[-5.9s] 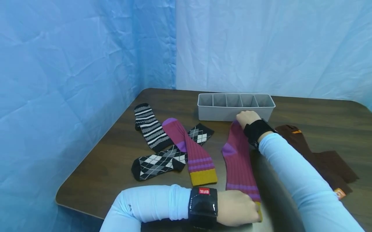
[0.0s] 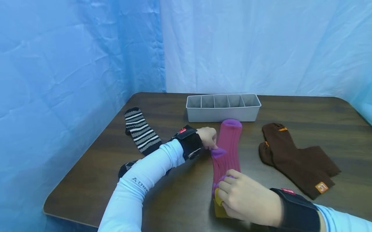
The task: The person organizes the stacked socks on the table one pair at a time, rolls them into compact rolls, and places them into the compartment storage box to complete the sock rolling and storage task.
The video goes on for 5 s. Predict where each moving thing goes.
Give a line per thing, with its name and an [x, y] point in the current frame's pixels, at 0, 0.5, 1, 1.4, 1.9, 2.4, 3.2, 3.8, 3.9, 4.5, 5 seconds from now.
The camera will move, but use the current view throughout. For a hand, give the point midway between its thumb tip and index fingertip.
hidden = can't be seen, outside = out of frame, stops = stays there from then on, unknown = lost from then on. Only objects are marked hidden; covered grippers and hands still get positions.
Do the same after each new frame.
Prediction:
magenta sock with yellow cuff: hidden hidden hidden hidden hidden hidden [207, 205] [219, 206] [219, 206] [216, 197] [215, 194]
magenta sock with yellow cuff: [226, 159] [221, 161] [221, 160] [220, 159] [221, 159] [221, 159] [220, 158] [219, 157] [219, 157] [220, 155] [216, 157]
left hand: [213, 147] [212, 139] [212, 143] [211, 139] [213, 139] [212, 143] [216, 131] [207, 203] [209, 201] [208, 192] [207, 185]
right hand: [219, 200] [213, 208] [213, 209] [208, 207] [214, 208] [209, 214] [213, 196] [226, 208] [227, 208] [219, 201] [220, 191]

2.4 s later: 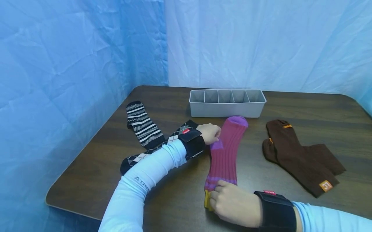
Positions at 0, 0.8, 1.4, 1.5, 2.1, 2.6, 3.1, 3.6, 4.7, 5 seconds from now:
magenta sock with yellow cuff: hidden [211, 202] [223, 202] [223, 202] [219, 194] [219, 190] [220, 188] [221, 184] [221, 182] [221, 181]
left hand: [215, 139] [220, 128] [211, 199] [212, 197] [212, 188] [210, 182] [213, 188] [211, 184] [213, 180] [212, 178]
right hand: [213, 210] [216, 193] [230, 204] [230, 205] [223, 197] [224, 188] [223, 190] [226, 187] [222, 185] [224, 183]

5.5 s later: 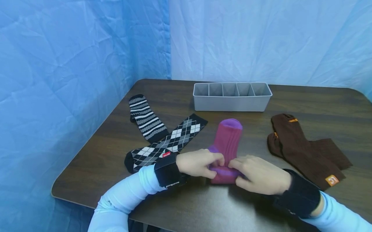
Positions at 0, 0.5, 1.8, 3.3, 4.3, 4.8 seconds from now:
magenta sock with yellow cuff: [224, 175] [226, 173] [226, 168] [231, 167] [231, 171] [235, 165]
magenta sock with yellow cuff: [227, 150] [229, 149] [233, 153] [232, 148] [230, 160] [235, 158]
left hand: [216, 172] [217, 166] [219, 163] [226, 171] [223, 165] [228, 167]
right hand: [231, 176] [234, 168] [236, 170] [231, 167] [235, 169] [234, 158]

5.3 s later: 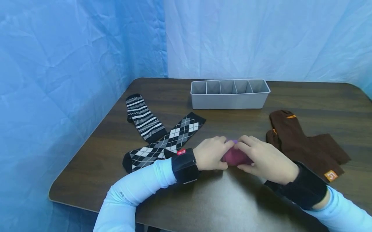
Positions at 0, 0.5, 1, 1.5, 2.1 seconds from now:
magenta sock with yellow cuff: [235, 156] [231, 148] [240, 142] [234, 139] hidden
magenta sock with yellow cuff: [235, 154] [230, 146] [240, 142] [234, 139] hidden
left hand: [229, 155] [227, 143] [230, 144] [228, 139] unknown
right hand: [234, 157] [232, 148] [232, 142] [232, 140] unknown

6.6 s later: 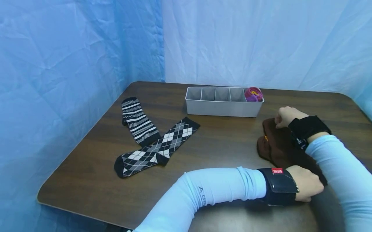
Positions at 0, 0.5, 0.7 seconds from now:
brown sock with orange label: [287, 152] [280, 142] [274, 134]
left hand: [308, 196] [294, 180] [276, 171]
right hand: [274, 126] [280, 117] [282, 107]

